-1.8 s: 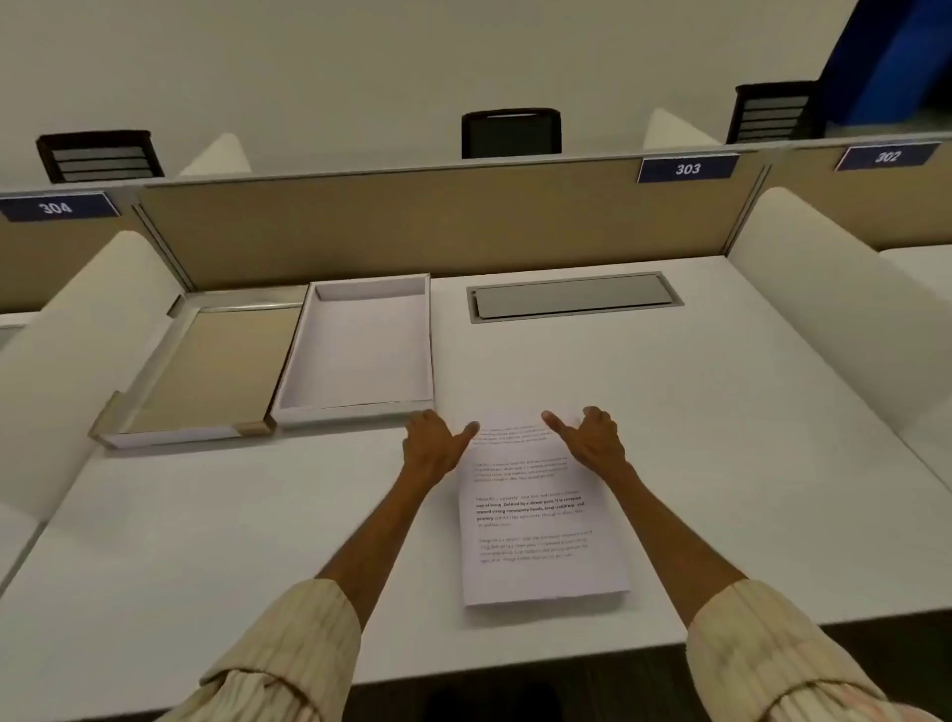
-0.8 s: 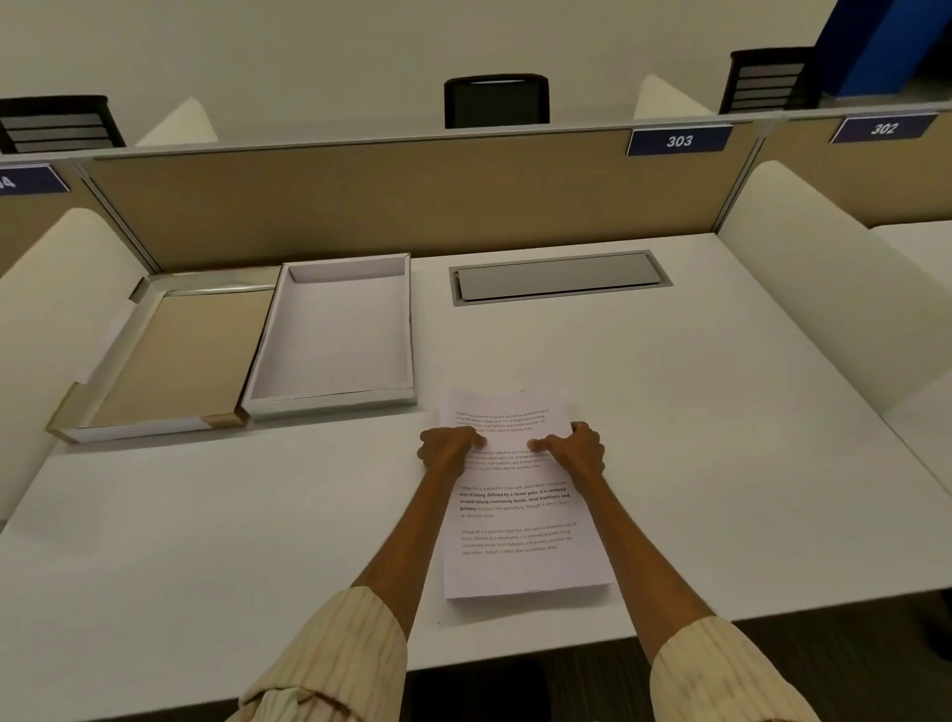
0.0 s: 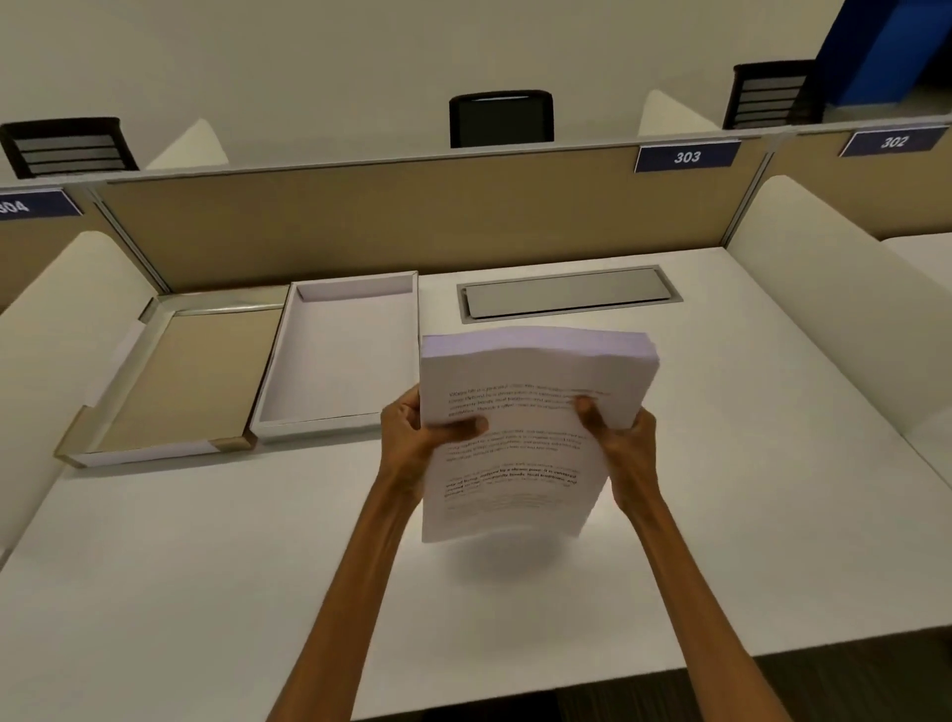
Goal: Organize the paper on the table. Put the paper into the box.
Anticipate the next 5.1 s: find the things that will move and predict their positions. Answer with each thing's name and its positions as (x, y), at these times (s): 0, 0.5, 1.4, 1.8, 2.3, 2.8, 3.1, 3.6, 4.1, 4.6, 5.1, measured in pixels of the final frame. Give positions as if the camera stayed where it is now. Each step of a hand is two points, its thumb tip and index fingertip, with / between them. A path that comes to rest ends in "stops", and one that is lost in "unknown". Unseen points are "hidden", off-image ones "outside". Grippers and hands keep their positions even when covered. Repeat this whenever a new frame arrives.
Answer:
stack of printed paper: (524, 444) (497, 450) (490, 455) (490, 449) (482, 465) (423, 405) (364, 361) (328, 334) stops
left hand: (479, 432)/(469, 393) (447, 372)/(436, 375) (465, 451)/(444, 420) (466, 469)/(441, 447) (440, 450)/(430, 462) (371, 403)/(374, 410) (320, 359)/(320, 368) (301, 336)/(302, 348) (306, 341)/(299, 353) (298, 340)/(297, 350) (293, 351)/(291, 354)
right hand: (572, 405)/(575, 393) (582, 375)/(562, 381) (517, 454)/(528, 429) (517, 459)/(527, 446) (521, 442)/(524, 440) (464, 385)/(467, 385) (407, 346)/(412, 349) (368, 329)/(381, 336) (367, 338)/(387, 346) stops

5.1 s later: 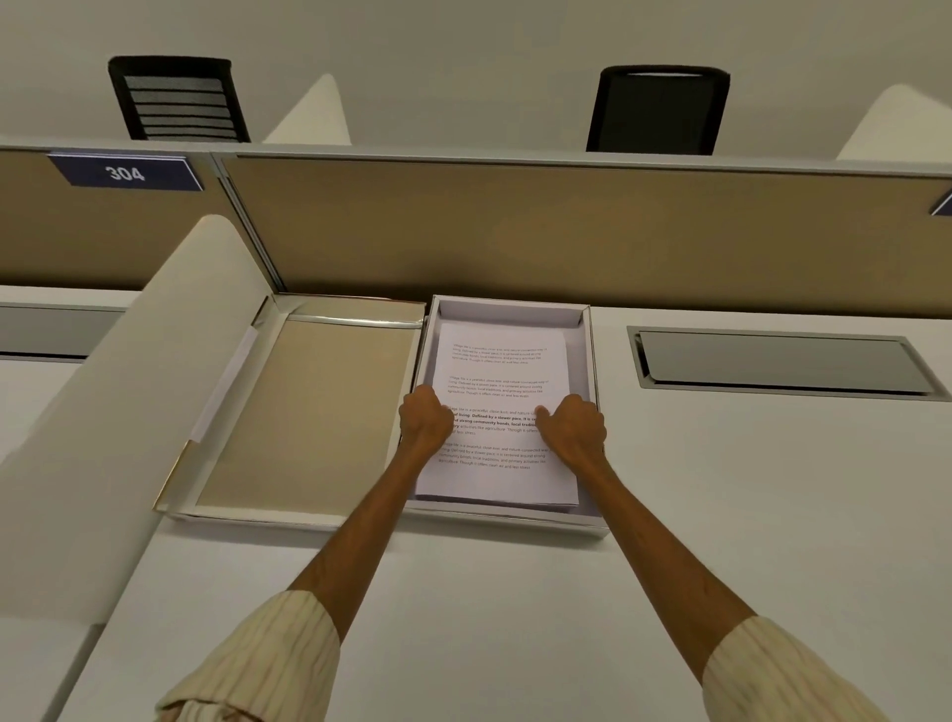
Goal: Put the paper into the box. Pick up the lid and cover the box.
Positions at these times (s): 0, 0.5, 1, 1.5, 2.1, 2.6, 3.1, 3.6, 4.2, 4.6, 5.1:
stack of printed paper: (498, 409) (499, 410) (481, 429) (481, 429) (481, 429) (481, 429) (481, 429) (481, 429) (481, 429) hidden hidden
gold-edged box lid: (302, 412) (302, 412) (302, 412) (302, 412) (302, 412) (314, 410) (299, 384) (380, 322) (477, 363) (495, 371) (516, 400)
left hand: (443, 407)/(436, 407) (443, 406)/(438, 408) (421, 409)/(427, 425) (278, 476)/(290, 473) (261, 518)/(211, 508) (265, 518)/(181, 521) (268, 482)/(172, 472) (373, 455)/(321, 421) (397, 441)/(375, 459) (417, 435)/(398, 460) (443, 489)/(420, 506)
right hand: (543, 404)/(555, 419) (545, 414)/(555, 426) (549, 401)/(558, 418) (420, 453)/(454, 430) (318, 559)/(330, 508) (339, 529)/(331, 520) (316, 521)/(318, 506) (340, 340)/(362, 323) (543, 406)/(546, 403) (588, 414)/(583, 418) (632, 439)/(618, 444)

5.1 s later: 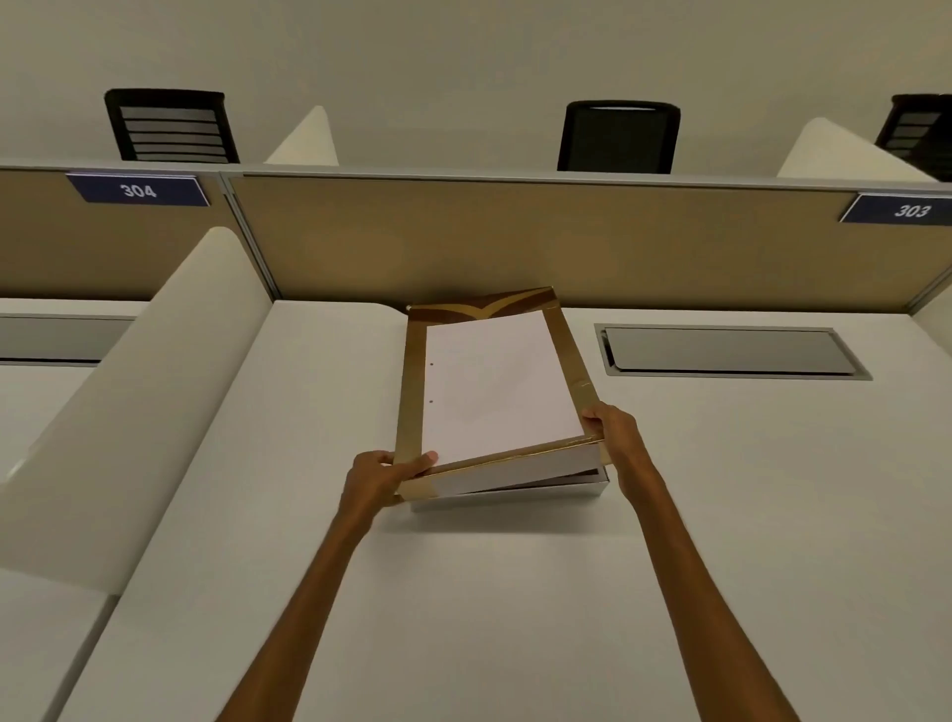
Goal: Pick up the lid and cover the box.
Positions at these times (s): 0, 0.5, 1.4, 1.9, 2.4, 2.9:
gold-edged box lid: (497, 386) (503, 395) (502, 373) (504, 368) stops
left hand: (433, 456)/(413, 475) (446, 485)/(411, 475) (424, 376)/(425, 387) (414, 337)/(417, 351) (417, 336)/(416, 345) (444, 330)/(405, 314)
right hand: (595, 407)/(585, 414) (589, 423)/(584, 435) (574, 352)/(576, 361) (565, 329)/(564, 342) (566, 335)/(568, 347) (561, 331)/(573, 334)

